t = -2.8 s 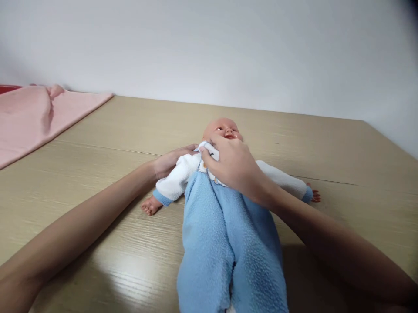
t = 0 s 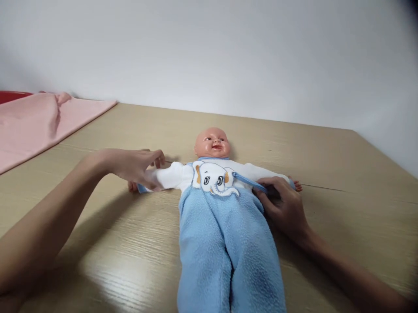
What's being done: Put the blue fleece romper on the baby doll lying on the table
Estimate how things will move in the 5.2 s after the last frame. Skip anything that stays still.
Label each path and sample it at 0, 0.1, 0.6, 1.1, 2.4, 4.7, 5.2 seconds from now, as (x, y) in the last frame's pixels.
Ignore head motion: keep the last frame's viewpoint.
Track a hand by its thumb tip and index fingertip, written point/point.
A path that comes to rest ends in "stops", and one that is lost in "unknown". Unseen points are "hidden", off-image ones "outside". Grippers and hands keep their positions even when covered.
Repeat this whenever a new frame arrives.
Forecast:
baby doll: (216, 190) (216, 190) (216, 190) (216, 204) stops
blue fleece romper: (227, 239) (227, 239) (223, 243) (225, 244) stops
left hand: (164, 186)/(164, 169) (181, 177)/(174, 161) (257, 185)/(250, 181) (263, 188)/(261, 186) (272, 189)/(267, 185) (236, 160)/(241, 159) (226, 160)/(234, 158)
right hand: (257, 189)/(256, 187) (257, 188)/(257, 186) (254, 191)/(257, 176) (291, 192)/(289, 175) (268, 208)/(260, 201) (242, 176)/(236, 167) (280, 202)/(264, 191)

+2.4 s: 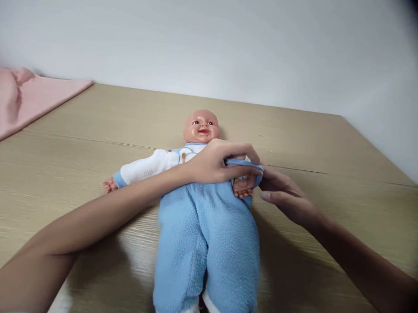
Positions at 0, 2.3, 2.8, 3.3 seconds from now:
left hand: (259, 171)/(254, 167) (225, 144)/(230, 143) (215, 144)/(223, 142) (216, 146)/(223, 144)
right hand: (253, 190)/(247, 184) (230, 161)/(225, 152) (267, 185)/(252, 175) (261, 178)/(259, 168)

